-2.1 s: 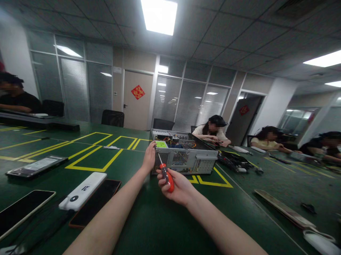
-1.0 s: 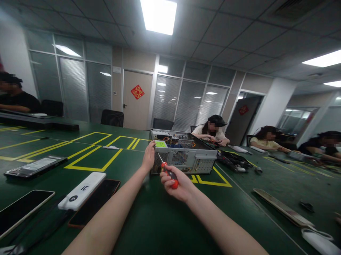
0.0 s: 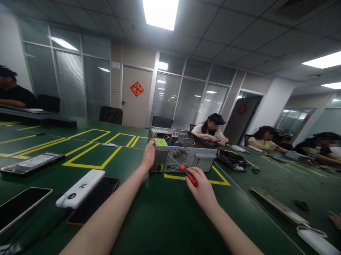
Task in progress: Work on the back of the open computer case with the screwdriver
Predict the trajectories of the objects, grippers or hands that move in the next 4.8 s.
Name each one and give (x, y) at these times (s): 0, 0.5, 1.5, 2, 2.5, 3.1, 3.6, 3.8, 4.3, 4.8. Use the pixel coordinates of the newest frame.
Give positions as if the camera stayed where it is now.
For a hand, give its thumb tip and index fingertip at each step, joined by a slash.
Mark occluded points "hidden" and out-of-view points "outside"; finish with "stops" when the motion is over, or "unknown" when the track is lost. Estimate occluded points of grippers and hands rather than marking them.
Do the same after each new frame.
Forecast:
right hand: (187, 177)/(184, 172) (188, 176)/(184, 169) (189, 176)/(185, 169) (189, 178)/(189, 167) (191, 177)/(191, 166) (187, 181)/(183, 172) (189, 182)/(186, 175) (192, 179)/(191, 171) (189, 180)/(186, 176) (189, 181)/(185, 168)

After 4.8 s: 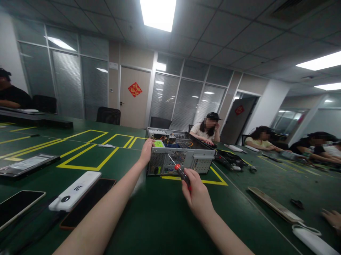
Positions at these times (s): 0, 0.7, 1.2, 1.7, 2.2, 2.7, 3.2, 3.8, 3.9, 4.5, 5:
red and black screwdriver: (180, 171) (180, 170) (180, 172) (181, 171) (179, 173) (166, 185) (161, 189) (162, 189) (162, 188) (161, 188) (159, 191)
right hand: (185, 181)/(182, 169) (186, 180)/(184, 166) (184, 182)/(182, 168) (184, 180)/(182, 168) (182, 182)/(180, 171) (172, 197)/(167, 190) (165, 202)/(159, 196) (165, 201)/(160, 195) (165, 201)/(160, 194) (165, 200)/(160, 194) (157, 208)/(156, 201)

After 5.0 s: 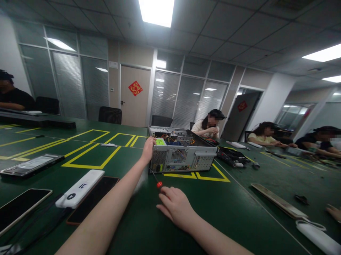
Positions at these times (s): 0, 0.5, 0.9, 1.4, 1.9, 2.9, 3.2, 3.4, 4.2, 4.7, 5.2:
red and black screwdriver: (161, 188) (160, 189) (158, 189) (161, 186) (160, 187) (160, 188) (161, 187) (161, 187) (161, 187) (176, 176) (181, 171)
right hand: (160, 204)/(159, 197) (165, 204)/(153, 190) (160, 210)/(154, 203) (164, 201)/(159, 194) (161, 205)/(157, 195) (161, 205)/(157, 188) (163, 203)/(156, 188) (161, 203)/(157, 187) (165, 202)/(158, 189) (179, 188)/(174, 181) (184, 182)/(181, 176)

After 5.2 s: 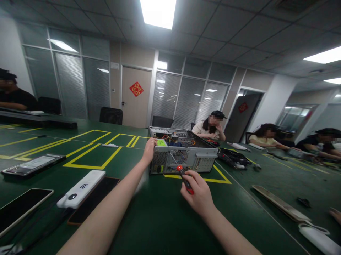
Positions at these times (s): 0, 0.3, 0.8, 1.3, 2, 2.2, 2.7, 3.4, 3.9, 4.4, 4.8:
right hand: (185, 183)/(182, 177) (184, 183)/(182, 177) (184, 183)/(181, 177) (189, 174)/(188, 173) (189, 170)/(188, 178) (187, 173)/(184, 179) (185, 176)/(181, 180) (185, 176)/(178, 181) (184, 176)/(177, 181) (183, 176)/(177, 181) (181, 177)/(174, 181)

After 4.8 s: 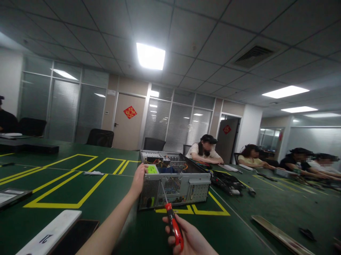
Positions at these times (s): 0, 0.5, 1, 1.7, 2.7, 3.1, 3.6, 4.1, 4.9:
red and black screwdriver: (170, 212) (170, 214) (172, 212) (172, 212) (152, 239) stops
right hand: (173, 212)/(165, 219) (174, 214)/(165, 219) (175, 211)/(168, 218) (175, 211)/(167, 215) (153, 235)/(147, 247) (154, 234)/(146, 247) (154, 236)/(146, 247) (154, 233)/(146, 245) (152, 239)/(148, 250)

